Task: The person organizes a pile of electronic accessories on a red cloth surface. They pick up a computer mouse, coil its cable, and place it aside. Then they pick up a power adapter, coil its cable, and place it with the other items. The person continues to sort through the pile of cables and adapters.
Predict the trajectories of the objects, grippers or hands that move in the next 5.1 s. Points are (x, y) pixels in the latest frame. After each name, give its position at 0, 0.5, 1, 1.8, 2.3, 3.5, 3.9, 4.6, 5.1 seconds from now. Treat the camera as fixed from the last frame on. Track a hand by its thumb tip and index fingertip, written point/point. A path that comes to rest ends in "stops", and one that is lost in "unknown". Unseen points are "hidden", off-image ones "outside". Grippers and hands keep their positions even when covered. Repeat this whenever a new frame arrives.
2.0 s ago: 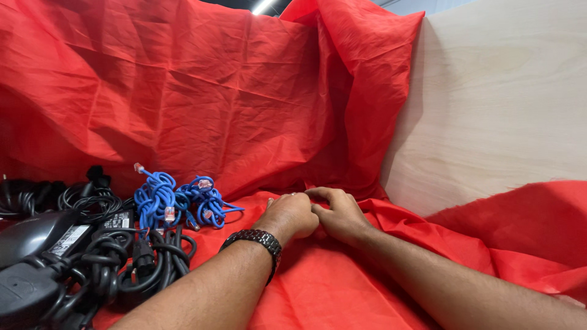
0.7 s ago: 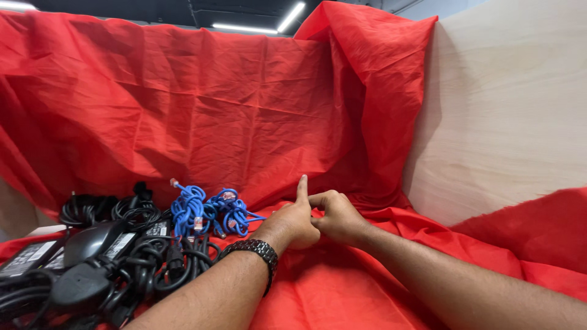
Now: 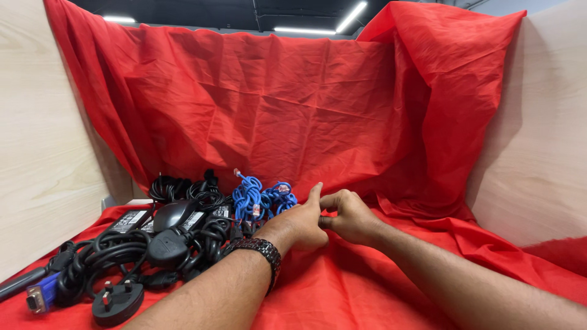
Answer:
left hand: (314, 239)/(313, 182) (320, 243)/(316, 185) (320, 245)/(321, 190) (319, 238)/(308, 189) (298, 208)/(286, 202) (274, 218)/(270, 198) (269, 206)/(252, 174) (261, 217)/(259, 209) (255, 217)/(256, 209)
right hand: (315, 221)/(309, 211) (319, 222)/(308, 212) (319, 227)/(311, 217) (321, 223)/(325, 188) (307, 203)/(308, 177) (270, 193)/(268, 190) (269, 199)/(274, 193) (259, 198)/(257, 192) (258, 204)/(258, 198)

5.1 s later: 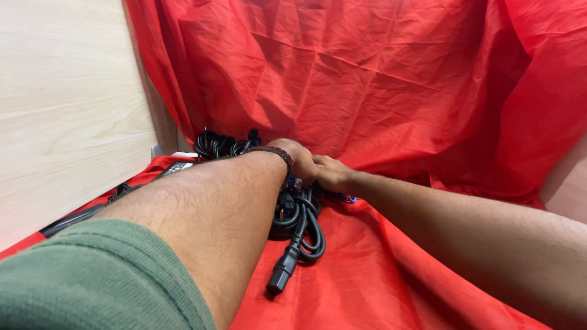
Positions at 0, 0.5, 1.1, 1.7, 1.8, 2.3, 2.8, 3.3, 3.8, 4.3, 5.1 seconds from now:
left hand: (302, 186)/(302, 178) (307, 189)/(306, 183) (249, 161)/(232, 152) (179, 198)/(174, 186) (177, 209)/(172, 204) (155, 155)/(136, 173) (181, 169)/(167, 180) (209, 144)/(198, 159) (258, 134)/(247, 154) (287, 141)/(272, 156) (282, 149)/(263, 159)
right hand: (304, 174)/(302, 168) (306, 176)/(306, 170) (261, 155)/(251, 151) (200, 203)/(207, 194) (202, 204)/(217, 193) (193, 199)/(185, 177) (189, 205)/(184, 180) (182, 199)/(194, 176) (234, 180)/(241, 167) (260, 179)/(267, 168) (256, 179)/(275, 174)

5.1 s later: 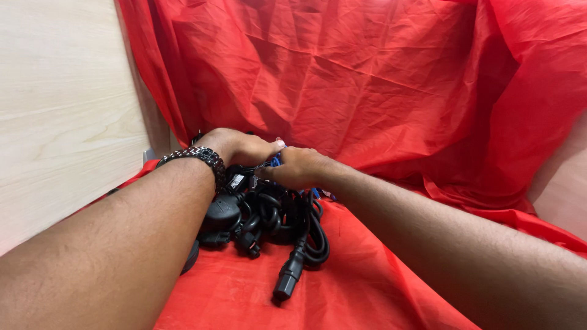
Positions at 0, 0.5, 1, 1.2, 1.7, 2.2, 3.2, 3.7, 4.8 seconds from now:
coiled black VGA cable with blue plug: (144, 210) (144, 210) (144, 210) (144, 210) (146, 211) (146, 210) (134, 190) (124, 184) (149, 208)
left hand: (281, 145)/(263, 155) (243, 147)/(232, 155) (133, 174)/(126, 177) (127, 204)/(112, 206) (147, 206)/(125, 200) (145, 227)/(135, 210) (143, 211)/(130, 202) (155, 196)/(146, 189) (168, 215)/(162, 214)
right hand: (256, 175)/(274, 170) (227, 177)/(234, 164) (168, 185)/(165, 175) (150, 185)/(147, 175) (168, 188)/(156, 187) (158, 196)/(150, 185) (116, 151)/(112, 160) (149, 151)/(111, 147) (139, 163)/(147, 172)

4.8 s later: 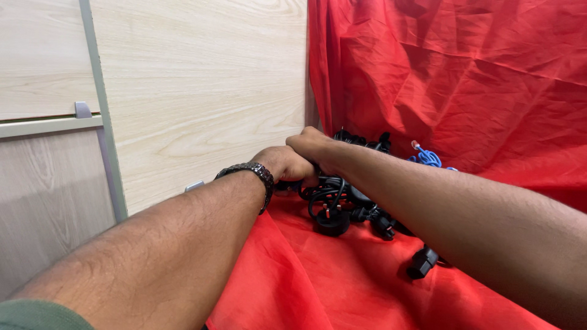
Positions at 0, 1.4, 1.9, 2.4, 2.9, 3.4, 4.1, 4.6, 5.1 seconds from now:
coiled black VGA cable with blue plug: (295, 179) (301, 138) (301, 152) (301, 158) (289, 160) (293, 164) (295, 171) (296, 169) (297, 176)
left hand: (307, 187)/(303, 185) (310, 152)/(307, 143) (317, 162)/(306, 164) (304, 184)/(298, 177) (295, 178)/(293, 171) (297, 186)/(282, 171) (292, 185)/(284, 178) (298, 186)/(283, 171) (306, 197)/(283, 175)
right hand: (293, 144)/(294, 153) (289, 92)/(291, 106) (294, 99)/(302, 118) (297, 125)/(299, 135) (284, 145)/(275, 145) (289, 152)/(280, 151) (285, 151)/(283, 160) (303, 168)/(288, 157) (302, 174)/(291, 171)

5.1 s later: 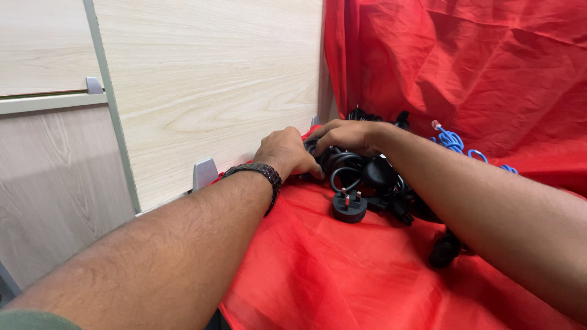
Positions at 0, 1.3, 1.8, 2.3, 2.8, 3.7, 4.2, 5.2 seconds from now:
coiled black VGA cable with blue plug: (313, 156) (314, 164) (309, 169) (323, 168) (337, 167) hidden hidden hidden
left hand: (322, 178)/(297, 154) (320, 183)/(301, 153) (317, 182)/(305, 150) (387, 152)/(381, 143) outside outside outside outside
right hand: (317, 153)/(305, 150) (315, 148)/(312, 147) (325, 135)/(327, 131) (409, 122)/(402, 118) outside outside outside outside

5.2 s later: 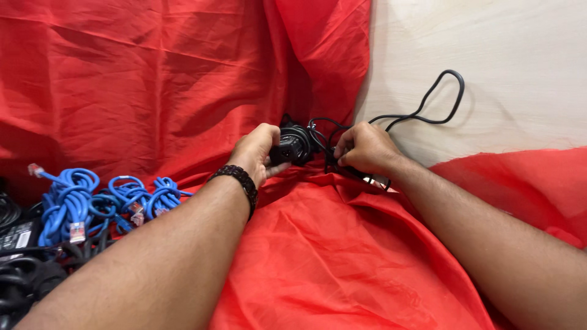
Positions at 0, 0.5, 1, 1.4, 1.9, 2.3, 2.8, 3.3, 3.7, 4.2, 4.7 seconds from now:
black power adapter wrapped in its cord: (292, 147) (260, 165) (261, 165) (274, 178) (270, 191) (270, 197) (278, 200) (285, 190) (268, 191) (265, 203) (237, 166)
black power adapter with loose cord: (365, 174) (343, 179) (343, 178) hidden hidden hidden hidden hidden hidden (329, 177) (329, 177)
left hand: (278, 138)/(278, 137) (243, 161)/(265, 172) (239, 150)/(266, 172) (268, 152)/(272, 178) (273, 171)/(269, 188) (278, 181)/(264, 193) (301, 197)/(254, 184) (299, 180)/(278, 167) (286, 143)/(287, 157) (304, 184)/(300, 184) (249, 121)/(242, 132)
right hand: (342, 163)/(340, 155) (316, 149)/(322, 146) (316, 151)/(325, 147) (303, 153)/(297, 155) (308, 157)/(294, 153) (300, 158)/(296, 154) (309, 178)/(293, 150) (303, 178)/(292, 153) (306, 176)/(294, 166) (340, 120)/(330, 123) (325, 130)/(318, 130)

